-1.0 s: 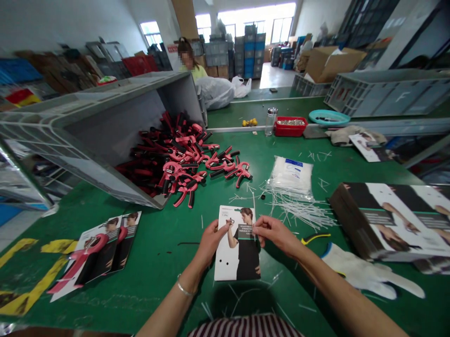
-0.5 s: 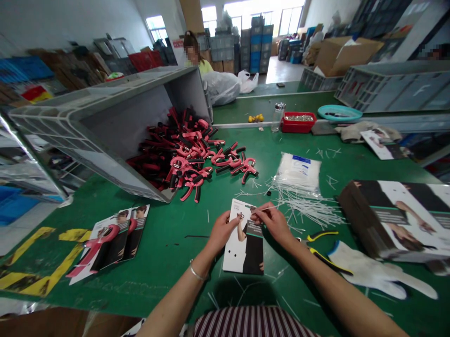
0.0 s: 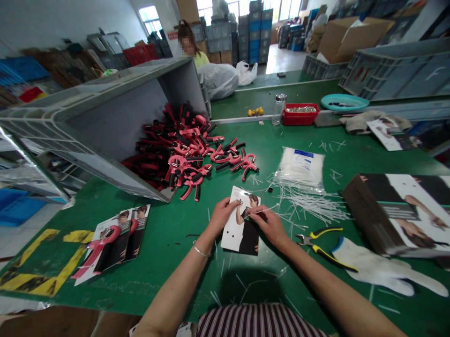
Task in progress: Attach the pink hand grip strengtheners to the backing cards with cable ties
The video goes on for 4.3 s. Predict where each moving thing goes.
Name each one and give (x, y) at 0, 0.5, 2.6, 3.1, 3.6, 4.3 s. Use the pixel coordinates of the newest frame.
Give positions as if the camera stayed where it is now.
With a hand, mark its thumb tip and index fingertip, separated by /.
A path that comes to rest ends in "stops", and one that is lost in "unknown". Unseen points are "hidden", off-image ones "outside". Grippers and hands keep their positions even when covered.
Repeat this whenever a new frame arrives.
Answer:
left hand: (239, 201)/(240, 201) (241, 214)/(241, 211) unknown
right hand: (252, 214)/(250, 214) (254, 215)/(251, 215) (251, 229)/(246, 224) (248, 228)/(243, 225) (247, 229)/(246, 229) (289, 220)/(288, 220)

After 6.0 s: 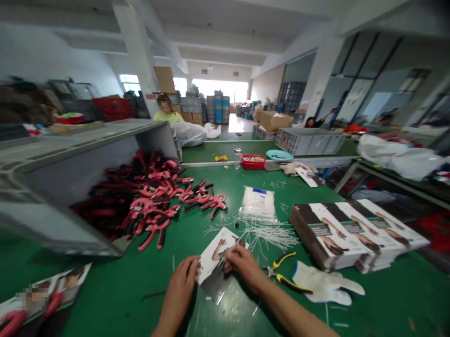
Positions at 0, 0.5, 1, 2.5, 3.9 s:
printed backing card: (219, 263) (222, 256) (225, 270) (230, 283) (220, 303)
white cable tie: (236, 243) (237, 247) (240, 241) (228, 241) (206, 268)
left hand: (201, 263)/(203, 260) (200, 259)/(198, 253) (207, 245)/(210, 245) (204, 272)/(206, 273) (203, 267)/(201, 260)
right hand: (227, 254)/(228, 257) (231, 250)/(231, 250) (227, 240)/(226, 241) (220, 251)/(220, 251) (206, 276)/(207, 274)

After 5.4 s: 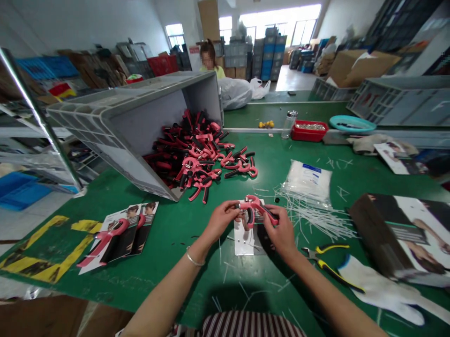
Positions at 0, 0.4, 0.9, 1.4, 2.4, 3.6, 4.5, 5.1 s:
pink hand grip strengthener: (255, 210) (254, 230) (252, 232) (253, 230) (252, 229) (252, 227) (253, 224) (254, 223)
left hand: (242, 210)/(241, 203) (241, 225)/(243, 221) (251, 217)/(255, 217) (253, 221)/(255, 221) (252, 221)/(255, 220) (250, 247)/(243, 245) (249, 240)/(252, 239) (252, 242)/(252, 240)
right hand: (265, 215)/(268, 212) (263, 240)/(262, 232) (254, 229)/(253, 231) (253, 230)/(253, 232) (253, 226)/(253, 229) (256, 243)/(257, 246) (256, 239)/(255, 241) (256, 239)/(256, 241)

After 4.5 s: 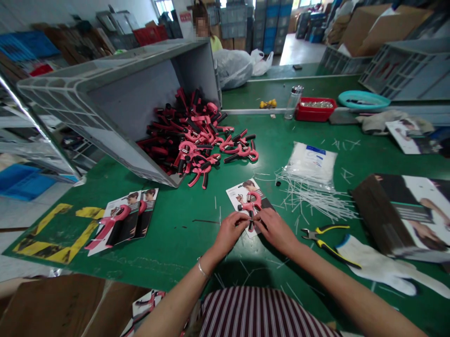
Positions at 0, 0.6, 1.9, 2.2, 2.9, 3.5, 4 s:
printed backing card: (249, 206) (249, 206) (249, 206) (249, 206) (254, 204) (264, 221) (266, 229)
pink hand grip strengthener: (253, 207) (254, 206) (255, 205) (255, 205) (250, 208) (258, 218) (261, 228)
yellow-handled cutting pliers: (323, 239) (323, 239) (323, 239) (323, 239) (325, 240) (292, 226) (281, 230)
left hand: (249, 222)/(251, 221) (252, 224)/(252, 222) (251, 221)/(252, 227) (258, 229)/(255, 219) (241, 207)/(242, 204) (246, 213)/(247, 209) (249, 217)/(249, 214)
right hand: (256, 221)/(254, 223) (255, 221)/(256, 223) (256, 225)/(257, 226) (258, 222)/(258, 225) (330, 253)/(323, 227) (297, 231)/(285, 208) (290, 235)/(281, 227)

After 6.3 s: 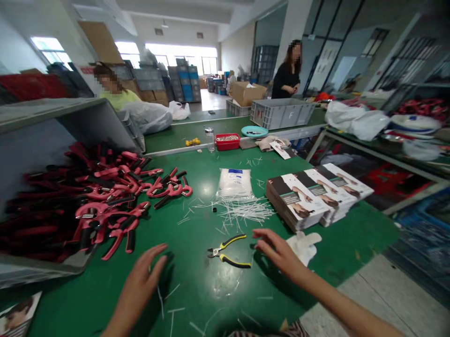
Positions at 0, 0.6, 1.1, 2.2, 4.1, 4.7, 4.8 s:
white work glove: (302, 248) (286, 265) (302, 265) (302, 265) hidden (276, 240) (298, 232)
stack of printed backing cards: (293, 201) (293, 201) (293, 201) (351, 271) (226, 274) (182, 252) (193, 245)
left hand: (162, 258)/(165, 249) (272, 197)/(270, 199) (288, 172)/(286, 183) unknown
right hand: (263, 244)/(256, 235) (292, 271)/(287, 267) (327, 229)/(320, 225) (435, 300)/(388, 275) unknown

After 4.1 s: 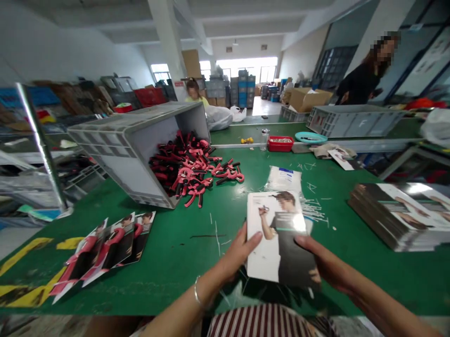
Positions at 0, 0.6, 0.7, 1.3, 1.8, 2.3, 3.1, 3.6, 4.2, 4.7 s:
white work glove: hidden (327, 237) (353, 244) (348, 232) stops
stack of printed backing cards: (279, 238) (238, 217) (248, 214) stops
printed backing card: hidden hidden hidden hidden (251, 205) (251, 205) (230, 203) (228, 206) stops
white cable tie: hidden hidden hidden hidden (286, 175) (251, 172) (248, 176) (234, 189) (231, 193) hidden
left hand: (262, 235)/(260, 222) (232, 210)/(229, 207) (239, 210)/(236, 207) (243, 208)/(237, 207) (230, 197)/(231, 190) (245, 187)/(246, 189) (223, 199)/(223, 198) unknown

